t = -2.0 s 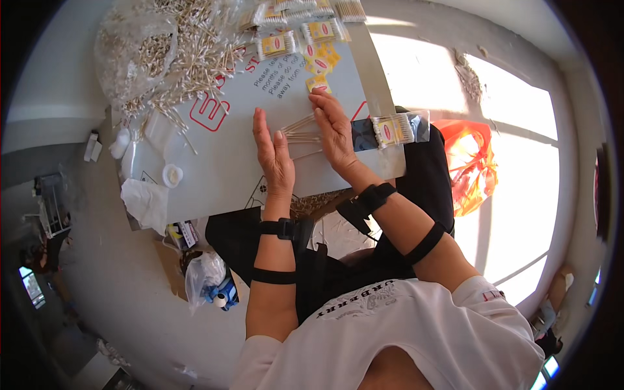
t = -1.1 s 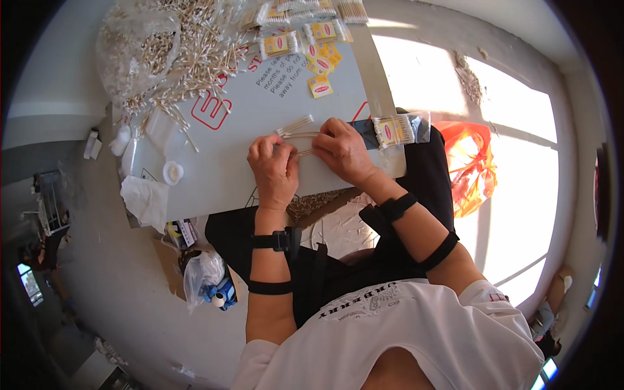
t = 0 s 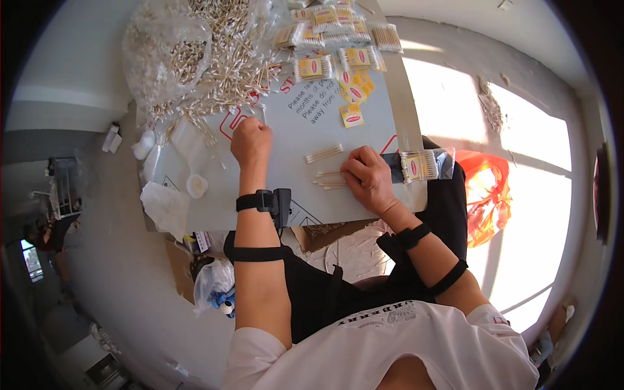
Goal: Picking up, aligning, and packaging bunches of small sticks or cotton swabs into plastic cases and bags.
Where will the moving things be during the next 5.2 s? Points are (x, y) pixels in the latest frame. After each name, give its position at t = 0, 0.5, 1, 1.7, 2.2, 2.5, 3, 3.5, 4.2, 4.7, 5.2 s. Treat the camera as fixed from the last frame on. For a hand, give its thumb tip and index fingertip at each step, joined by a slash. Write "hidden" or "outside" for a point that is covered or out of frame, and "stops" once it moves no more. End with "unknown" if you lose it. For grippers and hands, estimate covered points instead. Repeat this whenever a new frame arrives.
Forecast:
single cotton swab: (263, 114) (267, 125) (280, 115) (298, 137) (305, 128) (317, 147) (317, 147) (317, 147) (317, 147) (319, 144) hidden
single cotton swab: hidden hidden hidden (303, 130) (308, 123) (315, 141) (315, 141) (315, 141) (315, 141) (317, 139) hidden
single cotton swab: hidden hidden hidden hidden hidden hidden (292, 113) (295, 109) (305, 122) (311, 135) hidden
left hand: (267, 126)/(258, 131) (246, 115)/(240, 118) (271, 128)/(268, 127) (276, 124)/(274, 113) (294, 137)/(291, 130) (274, 125)/(272, 117) (280, 105)/(279, 98) (282, 105)/(281, 99) (291, 127)/(291, 125) (300, 138)/(298, 131) (332, 169)/(315, 139)

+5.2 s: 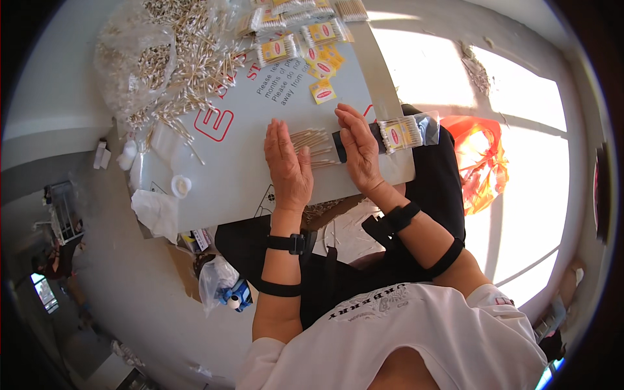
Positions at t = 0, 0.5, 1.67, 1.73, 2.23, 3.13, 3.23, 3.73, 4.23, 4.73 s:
bunch of cotton swabs: (311, 147) (310, 145) (319, 148) (319, 149) (318, 150) (319, 151) (318, 151) (320, 151) stops
left hand: (312, 149)/(290, 121) (298, 139)/(287, 116) (328, 168)/(307, 132) (327, 169)/(307, 133) unknown
right hand: (343, 129)/(336, 114) (321, 124)/(312, 106) (336, 166)/(333, 155) (336, 166)/(333, 157) (335, 156)/(334, 152) (331, 146)/(329, 142) (330, 145)/(329, 141) (341, 156)/(321, 132) (333, 136)/(326, 113) (335, 160)/(320, 135)

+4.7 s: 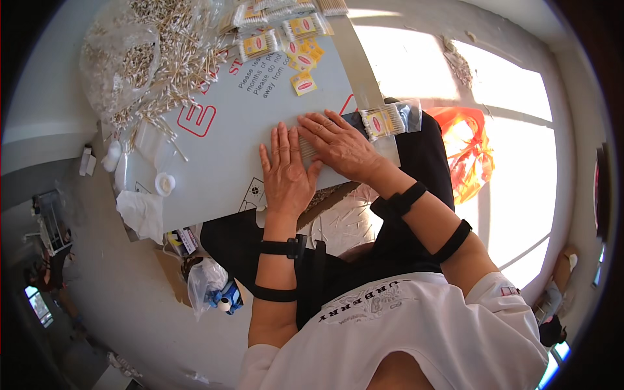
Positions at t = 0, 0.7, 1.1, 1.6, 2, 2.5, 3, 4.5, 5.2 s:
bunch of cotton swabs: (304, 146) (307, 139) (333, 133) (349, 128) (351, 128) (354, 128) (355, 127) (352, 132) (351, 132)
clear swab bag with yellow label: (385, 120) (388, 121) (380, 123) (377, 122) (377, 123) stops
left hand: (316, 159)/(291, 129) (317, 163)/(293, 130) (341, 157)/(321, 121) (356, 153)/(337, 115) (359, 152)/(340, 115) (335, 119)/(315, 96) (338, 119)/(322, 96) (342, 113)/(345, 109) (337, 111)/(345, 110)
right hand: (318, 151)/(302, 127) (356, 126)/(353, 95) (372, 121)/(370, 95) (372, 120)/(369, 95) (372, 120)/(366, 94) (406, 96)/(394, 92) (390, 102)/(378, 98) stops

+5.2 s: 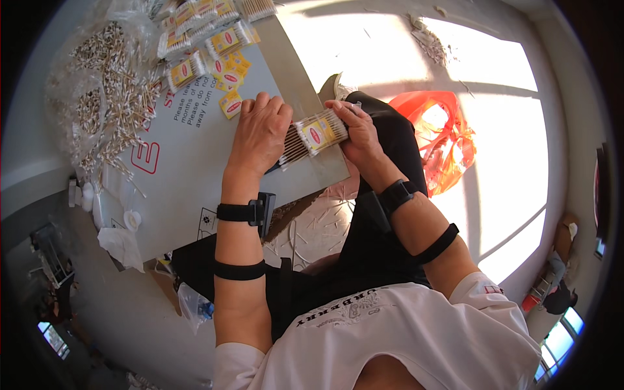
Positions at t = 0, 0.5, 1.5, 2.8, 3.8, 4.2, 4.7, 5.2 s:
bunch of cotton swabs: (294, 144) (296, 143) (298, 144) (298, 141) (292, 142) (298, 141) (305, 136) (306, 136)
left hand: (276, 123)/(284, 122) (284, 123)/(285, 122) (283, 124)/(292, 123) (314, 154)/(289, 118) (267, 134)/(251, 107) (272, 134)/(257, 107) (280, 133)/(265, 104) (277, 135)/(263, 107)

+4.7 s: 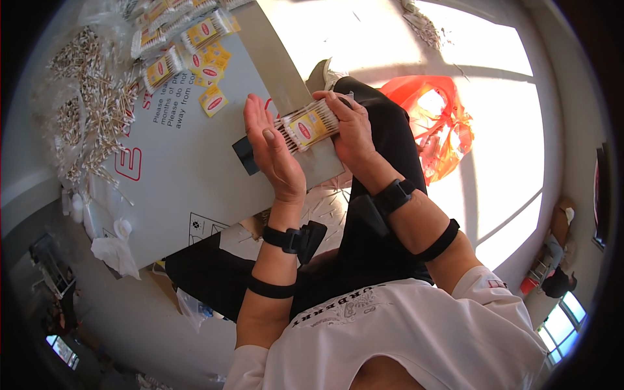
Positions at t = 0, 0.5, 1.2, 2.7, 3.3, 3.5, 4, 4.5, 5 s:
clear swab bag with yellow label: (310, 125) (313, 126) (312, 126) (324, 117) (319, 122) (324, 120) (330, 118) (345, 111) (319, 118)
left hand: (265, 131)/(248, 98) (263, 133)/(246, 101) (254, 139)/(247, 106) (325, 140)/(284, 86) (339, 152)/(283, 121) (341, 148)/(287, 116) (342, 151)/(285, 116) (329, 159)/(274, 120) (308, 149)/(278, 118)
right hand: (330, 93)/(315, 96) (331, 95)/(317, 99) (331, 96)/(314, 104) (336, 96)/(326, 104) (343, 93)/(335, 102) (344, 92)/(336, 101) (353, 90)/(343, 96) (381, 78)/(352, 83) (318, 89)/(320, 58)

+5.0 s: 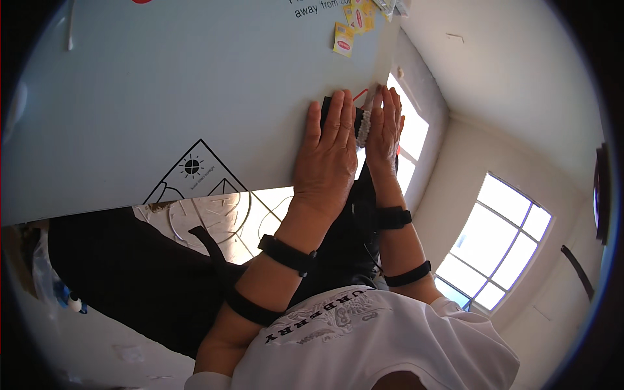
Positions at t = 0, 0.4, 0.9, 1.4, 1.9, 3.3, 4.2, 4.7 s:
clear swab bag with yellow label: (366, 128) (366, 127) (368, 126) (371, 132) (361, 128) (353, 123) stops
left hand: (345, 145)/(348, 104) (351, 146)/(348, 109) (351, 147)/(349, 109) (340, 147)/(350, 105) (361, 166)/(371, 118) (381, 91)/(370, 51) (385, 114)/(357, 66) (381, 116)/(362, 71)
right hand: (375, 107)/(385, 87) (379, 104)/(386, 86) (378, 104)/(386, 86) (401, 114)/(407, 101) (379, 137)/(365, 119) (375, 127)/(350, 97) (354, 127)/(354, 137) (355, 124)/(355, 133)

